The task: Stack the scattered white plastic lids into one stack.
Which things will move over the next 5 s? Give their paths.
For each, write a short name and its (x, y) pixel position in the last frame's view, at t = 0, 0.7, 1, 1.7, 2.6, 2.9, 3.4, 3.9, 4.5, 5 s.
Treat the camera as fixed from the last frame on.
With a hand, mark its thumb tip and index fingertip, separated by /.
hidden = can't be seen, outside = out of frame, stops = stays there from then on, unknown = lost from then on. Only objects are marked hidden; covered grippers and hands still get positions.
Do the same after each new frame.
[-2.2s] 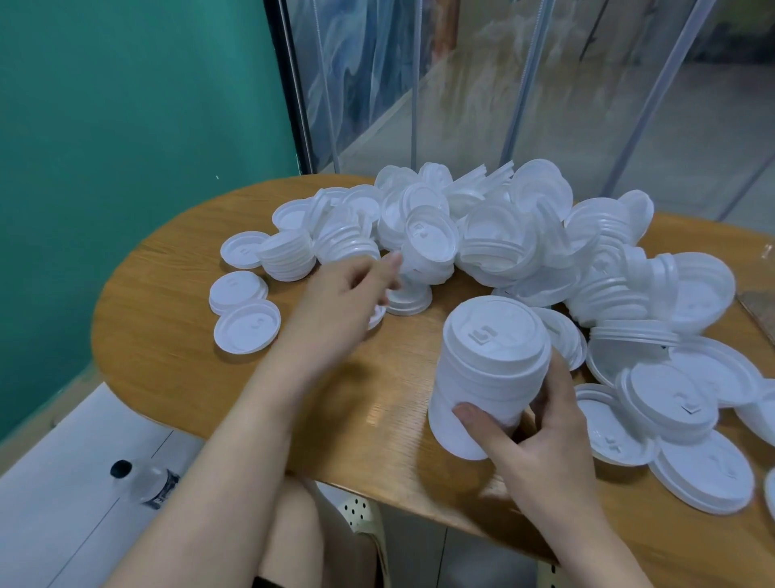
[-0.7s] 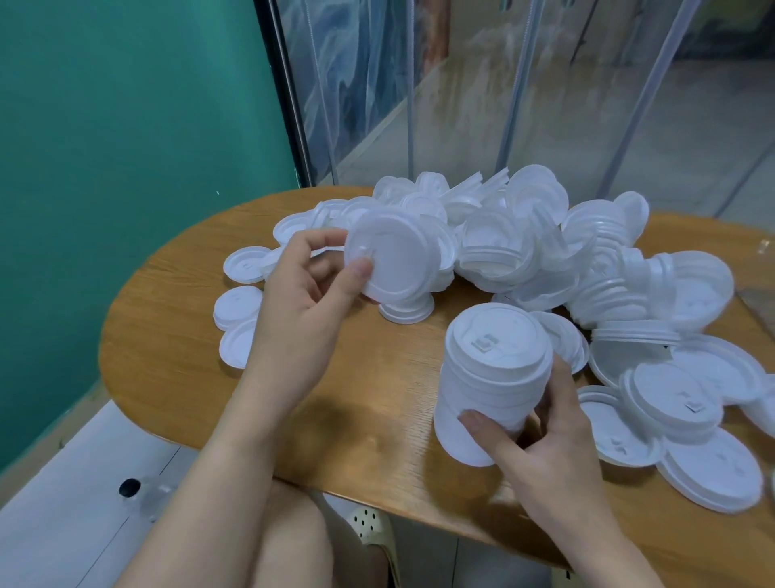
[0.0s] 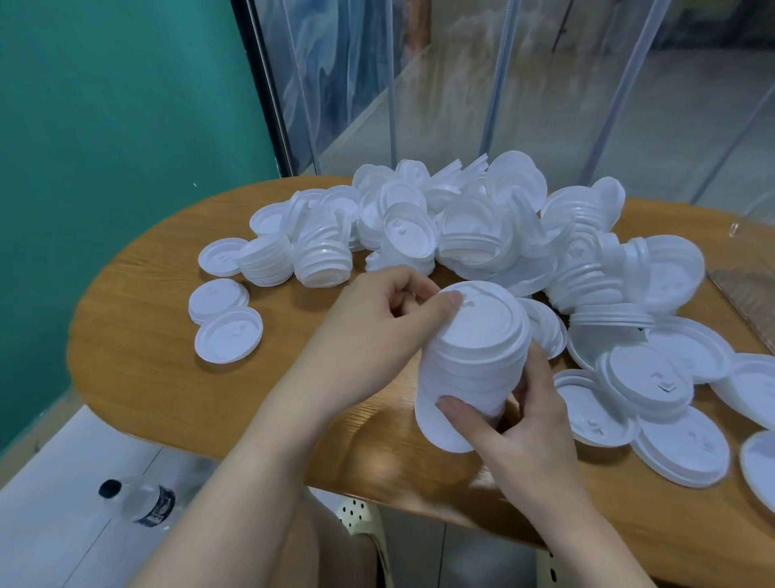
white plastic lid: (229, 335) (229, 335) (232, 326) (273, 301) (461, 301) (469, 312) (443, 318) (450, 317) (470, 310) hidden
white plastic lid: (218, 299) (218, 299) (218, 299) (218, 299) (218, 299) (218, 299) (218, 299) (227, 296) (419, 262) (474, 305)
left hand: (456, 290)/(448, 308) (282, 329)/(247, 306) (256, 337)/(256, 333) (307, 330)/(291, 303) (449, 268)/(467, 289) (462, 283)/(464, 299) (257, 294)/(259, 267) (251, 293)/(201, 285) (460, 316)/(406, 224) (503, 354)/(473, 265)
right hand: (434, 414)/(488, 322) (444, 424)/(493, 332) (445, 422)/(492, 331) (441, 424)/(485, 326) (438, 415)/(487, 323) (439, 418)/(488, 322) (422, 420)/(484, 338) (441, 432)/(489, 332) (439, 428)/(480, 337) (435, 415)/(478, 337)

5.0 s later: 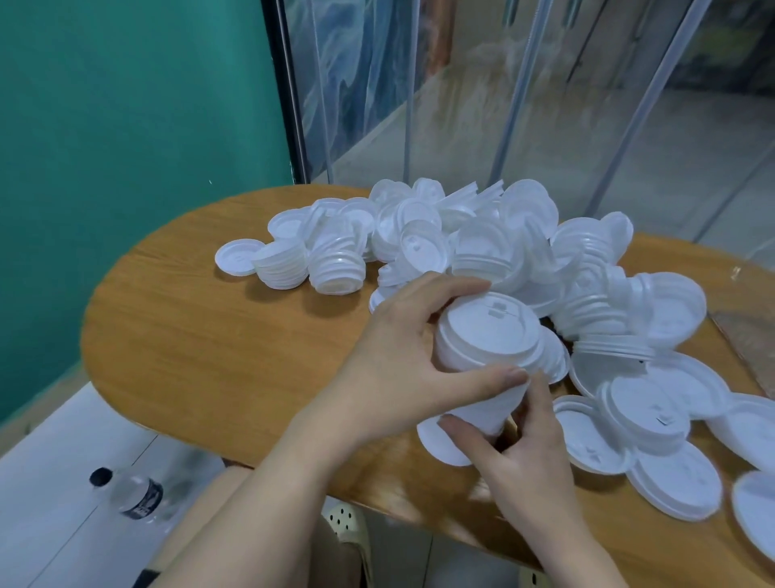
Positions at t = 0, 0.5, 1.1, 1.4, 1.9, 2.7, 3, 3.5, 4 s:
tall stack of white lids: (476, 390) (476, 378) stops
white plastic lid: (338, 278) (338, 278) (323, 261) (308, 261) (438, 274) (488, 316) stops
white plastic lid: hidden hidden (330, 253) (321, 254) (343, 303) (343, 303) (343, 303) (345, 306) (330, 319)
left hand: (512, 375)/(488, 287) (410, 281)/(413, 266) (349, 273)/(299, 242) (337, 268)/(291, 237) (457, 309)/(428, 248) (450, 321)/(445, 261) (389, 323)/(352, 271) (360, 315)/(360, 299) (347, 311)/(328, 288)
right hand: (442, 428)/(486, 357) (427, 431)/(494, 354) (436, 444)/(493, 352) (422, 431)/(497, 356) (442, 440)/(493, 350) (431, 428)/(493, 346) (443, 436)/(493, 350) (444, 437)/(492, 348) (448, 441)/(490, 350)

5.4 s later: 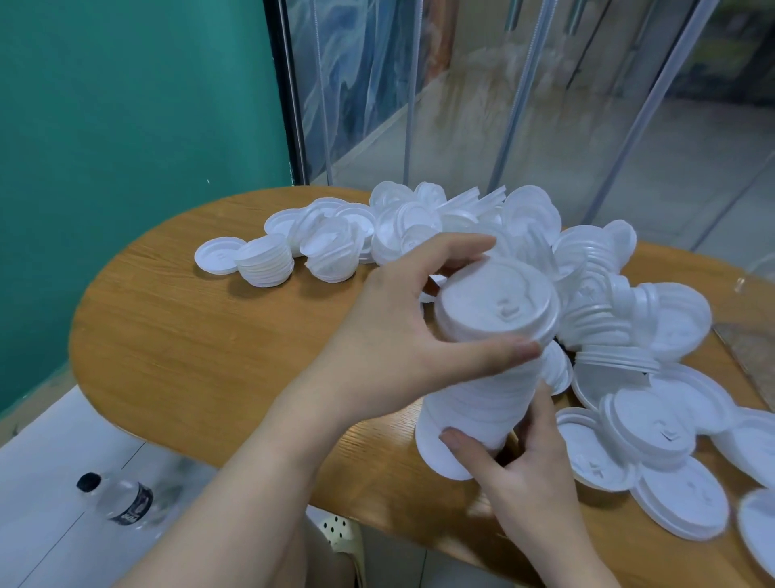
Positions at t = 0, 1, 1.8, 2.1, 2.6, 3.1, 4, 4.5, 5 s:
tall stack of white lids: (480, 388) (480, 379) (479, 379) (481, 380) (482, 383) (484, 382) (482, 386) (416, 366) (208, 329)
white plastic lid: (496, 299) (477, 318) (462, 319) (466, 323) (474, 326) (497, 325) hidden hidden hidden
white plastic lid: (423, 254) (423, 254) (378, 259) (338, 294) (362, 357) (367, 310) (510, 319) (420, 303) (183, 261)
left hand: (535, 357)/(495, 250) (415, 295)/(374, 258) (382, 291)/(374, 289) (336, 294)/(335, 291) (388, 334)/(343, 293) (397, 331)/(365, 284) (487, 355)/(463, 251) (382, 442)/(386, 375) (184, 393)/(196, 358)
right hand: (443, 447)/(490, 364) (437, 460)/(503, 361) (419, 451)/(505, 367) (434, 460)/(500, 368) (421, 456)/(497, 374) (438, 451)/(494, 365) (435, 456)/(492, 365) (375, 456)/(420, 376) (194, 405)/(228, 332)

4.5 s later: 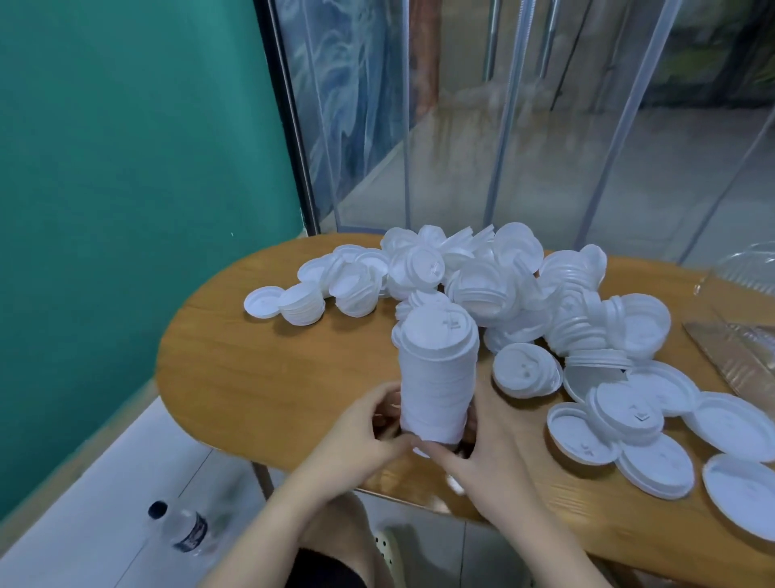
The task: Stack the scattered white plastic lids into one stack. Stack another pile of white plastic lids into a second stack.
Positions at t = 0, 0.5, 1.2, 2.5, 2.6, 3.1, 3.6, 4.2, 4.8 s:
tall stack of white lids: (437, 376) (281, 361) (268, 350) stops
white plastic lid: (436, 329) (268, 313) (253, 305) stops
white plastic lid: (521, 367) (521, 367) (521, 367) (437, 397) stops
white plastic lid: hidden hidden hidden (523, 369) (518, 365) (437, 385) (437, 390) stops
white plastic lid: hidden hidden hidden hidden hidden (528, 369) (528, 369) (530, 367) (501, 364)
left hand: (417, 437)/(415, 386) (261, 412)/(269, 385) (347, 452)/(348, 456) (438, 427)/(428, 372) (434, 425)/(430, 374) (436, 424)/(432, 373) (436, 420)/(432, 371) (455, 431)/(440, 368) (451, 427)/(444, 372)
right hand: (413, 446)/(441, 384) (274, 419)/(293, 362) (400, 434)/(433, 373) (510, 387)/(536, 348) (507, 383)/(533, 345) (434, 407)/(443, 363) (434, 413)/(440, 373) (522, 393)/(525, 385) (520, 354)/(514, 333)

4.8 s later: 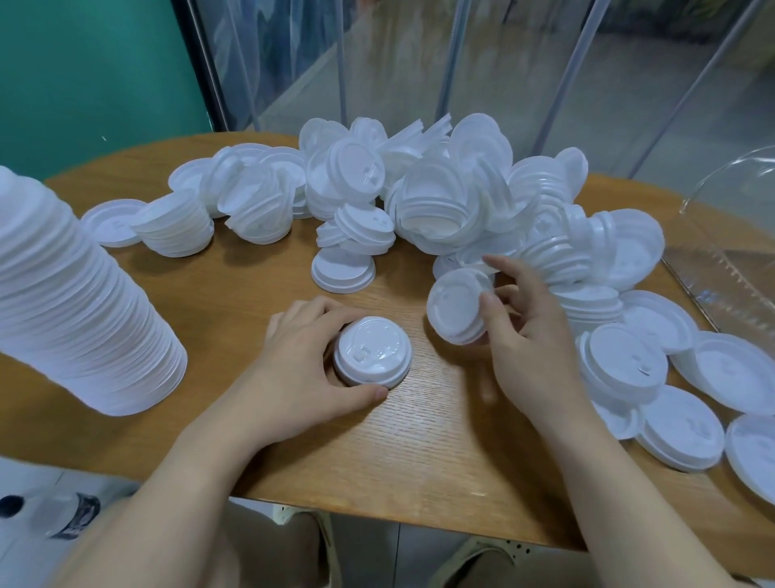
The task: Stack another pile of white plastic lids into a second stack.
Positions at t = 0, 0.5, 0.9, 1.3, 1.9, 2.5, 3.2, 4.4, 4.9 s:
white plastic lid: (373, 361) (372, 359) (370, 361) (356, 363) (367, 361) (369, 363) (377, 361) (385, 371) (383, 370)
white plastic lid: (373, 347) (373, 348) (372, 348) (352, 354) hidden hidden hidden hidden hidden
white plastic lid: (461, 306) (438, 309) (431, 305) (388, 329) (371, 342) (371, 345) (377, 345) hidden hidden
white plastic lid: (430, 225) (430, 225) (430, 225) (430, 225) (430, 225) (430, 225) (424, 231) (386, 348) (386, 348)
white plastic lid: hidden hidden hidden hidden hidden hidden (426, 239) (412, 283) (412, 280)
left hand: (390, 397)/(381, 318) (389, 399)/(384, 324) (388, 398)/(381, 318) (383, 406)/(372, 301) (383, 407)/(369, 305) (384, 398)/(375, 322) (388, 402)/(380, 330) (399, 398)/(392, 321) (404, 399)/(383, 309)
right hand: (485, 290)/(479, 261) (421, 327)/(456, 284) (418, 327)/(448, 286) (386, 359)/(399, 306) (373, 375)/(378, 318) (446, 257)/(470, 210) (433, 247)/(439, 234) (415, 307)/(425, 309) (419, 306)/(419, 300)

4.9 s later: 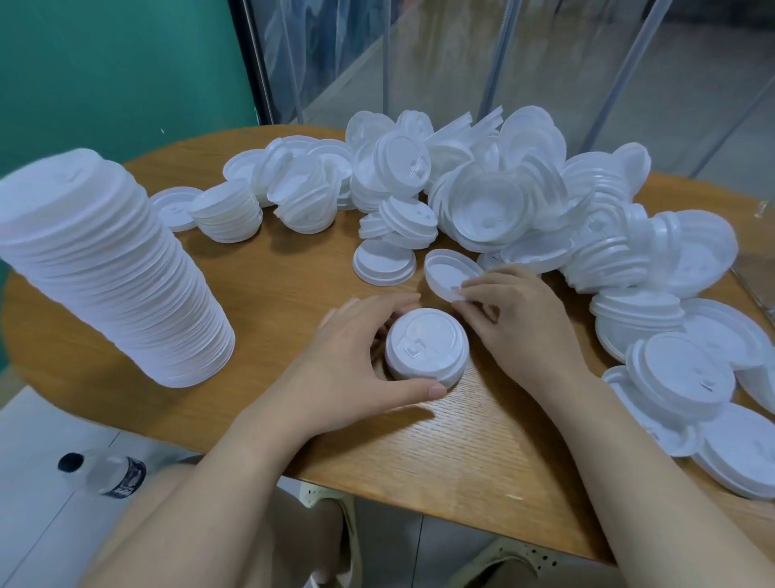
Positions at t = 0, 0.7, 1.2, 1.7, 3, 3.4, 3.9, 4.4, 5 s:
white plastic lid: (426, 363) (427, 365) (428, 368) (433, 371) (491, 365) (519, 370) (513, 370) (516, 371) (519, 368)
white plastic lid: (454, 275) (488, 307) (491, 305) (434, 343) (497, 337) (526, 343) hidden hidden hidden
white plastic lid: (683, 373) (683, 373) (683, 373) (683, 373) (692, 373) (678, 333) (527, 343) stops
left hand: (443, 394)/(425, 303) (443, 387)/(436, 313) (445, 391)/(437, 312) (437, 409)/(431, 312) (498, 391)/(489, 311) (528, 410)/(517, 313) (533, 407)/(522, 321) (529, 405)/(517, 310) (533, 398)/(524, 312)
right hand: (460, 303)/(460, 296) (473, 318)/(488, 269) (476, 328)/(501, 285) (429, 376)/(438, 311) (650, 393)/(700, 326) (639, 359)/(671, 308) (499, 374)/(517, 316) (612, 300)/(651, 271) (620, 308)/(664, 287)

